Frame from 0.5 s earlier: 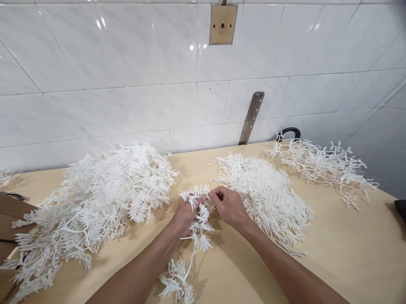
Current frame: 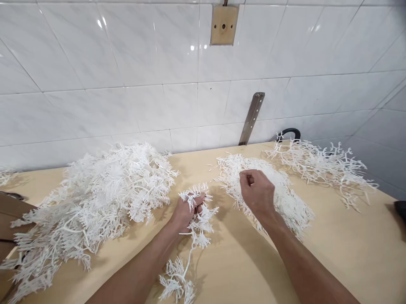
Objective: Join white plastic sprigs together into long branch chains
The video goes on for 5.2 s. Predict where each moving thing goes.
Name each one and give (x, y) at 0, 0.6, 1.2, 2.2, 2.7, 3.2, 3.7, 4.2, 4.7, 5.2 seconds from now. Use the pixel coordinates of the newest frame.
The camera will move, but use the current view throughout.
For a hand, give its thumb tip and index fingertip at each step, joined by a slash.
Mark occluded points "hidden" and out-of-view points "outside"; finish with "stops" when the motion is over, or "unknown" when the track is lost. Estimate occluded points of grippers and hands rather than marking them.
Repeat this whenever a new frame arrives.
right hand: (244, 176)/(242, 178) (237, 179)/(237, 181) (211, 198)/(209, 200) (231, 184)/(230, 188) (220, 189)/(219, 193) (208, 200)/(208, 204) (208, 200)/(212, 208) (210, 201)/(211, 206) stops

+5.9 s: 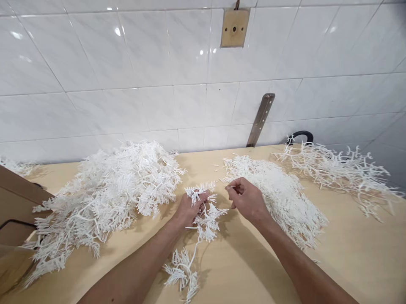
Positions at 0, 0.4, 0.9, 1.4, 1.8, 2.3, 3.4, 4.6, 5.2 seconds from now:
white plastic branch with sprigs: (200, 231) (202, 232) (202, 233) (203, 234) (201, 231) (200, 230) (200, 235) (199, 241) (200, 236)
left hand: (214, 191)/(206, 201) (215, 192)/(205, 202) (220, 195)/(208, 202) (216, 193)/(207, 203) (212, 190)/(205, 202) (213, 192)/(205, 203) (215, 194)/(208, 204) (225, 209)/(210, 212) (217, 196)/(211, 202)
right hand: (230, 188)/(231, 189) (236, 182)/(235, 182) (211, 201)/(214, 205) (212, 198)/(212, 203) (214, 196)/(215, 200) (210, 198)/(213, 204) (212, 202)/(212, 209) (218, 198)/(218, 204) (216, 193)/(217, 198)

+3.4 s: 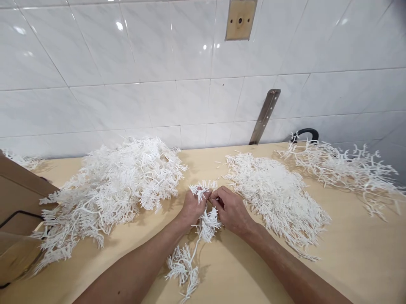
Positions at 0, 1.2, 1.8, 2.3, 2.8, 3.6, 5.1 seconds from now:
left hand: (217, 190)/(209, 200) (227, 204)/(212, 208) (219, 191)/(213, 198) (222, 195)/(216, 194) (224, 201)/(219, 199) (217, 204)/(215, 202) (219, 195)/(214, 197)
right hand: (214, 198)/(213, 205) (220, 193)/(220, 200) (218, 189)/(219, 194) (226, 189)/(223, 183) (225, 198)/(225, 201) (224, 195)/(221, 199) (221, 195)/(217, 196)

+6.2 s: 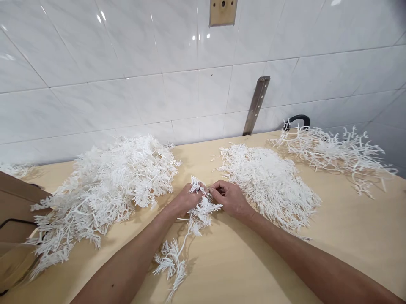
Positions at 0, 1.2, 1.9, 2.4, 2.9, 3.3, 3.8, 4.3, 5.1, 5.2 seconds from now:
left hand: (212, 195)/(207, 195) (214, 192)/(209, 189) (212, 192)/(209, 192) (212, 190)/(208, 193) (214, 189)/(209, 193) (215, 187)/(208, 188) (217, 188)/(210, 189) (218, 188)/(209, 191) (213, 185)/(208, 186) (213, 185)/(208, 185)
right hand: (213, 189)/(213, 192) (213, 192)/(214, 196) (213, 193)/(213, 196) (214, 192)/(213, 195) (215, 197)/(214, 199) (243, 172)/(242, 172) (213, 193)/(212, 194) (213, 191)/(213, 195) (238, 175)/(238, 173) (242, 173)/(241, 169)

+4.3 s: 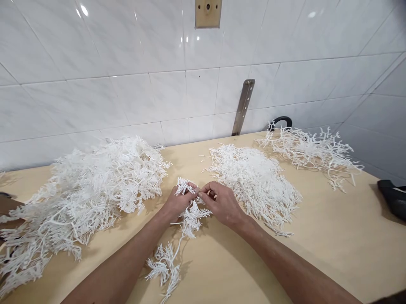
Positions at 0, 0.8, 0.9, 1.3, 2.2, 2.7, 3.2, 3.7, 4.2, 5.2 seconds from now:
right hand: (201, 193)/(202, 196) (226, 176)/(225, 174) (229, 174)/(228, 170) (203, 194)/(202, 197) (204, 193)/(204, 196) (205, 193)/(204, 196) (203, 198)/(202, 204) (211, 183)/(212, 185) (204, 196)/(201, 199) (206, 196)/(206, 202)

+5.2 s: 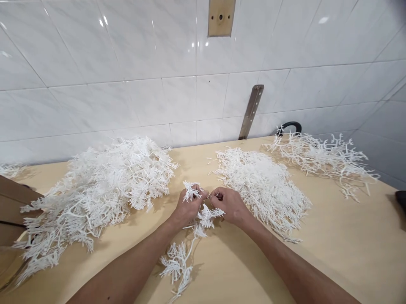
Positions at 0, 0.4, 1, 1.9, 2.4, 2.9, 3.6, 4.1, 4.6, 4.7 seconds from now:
white plastic branch with sprigs: (194, 231) (196, 228) (195, 229) (194, 229) (194, 231) (197, 232) (201, 234) (192, 244) (191, 241) (192, 239)
right hand: (213, 197)/(213, 203) (225, 189)/(224, 192) (210, 193)/(212, 201) (207, 195)/(211, 205) (212, 201)/(213, 206) (222, 188)/(226, 192) (278, 157)/(272, 157) (220, 181)/(215, 185) (217, 189)/(220, 198) (218, 189)/(222, 197)

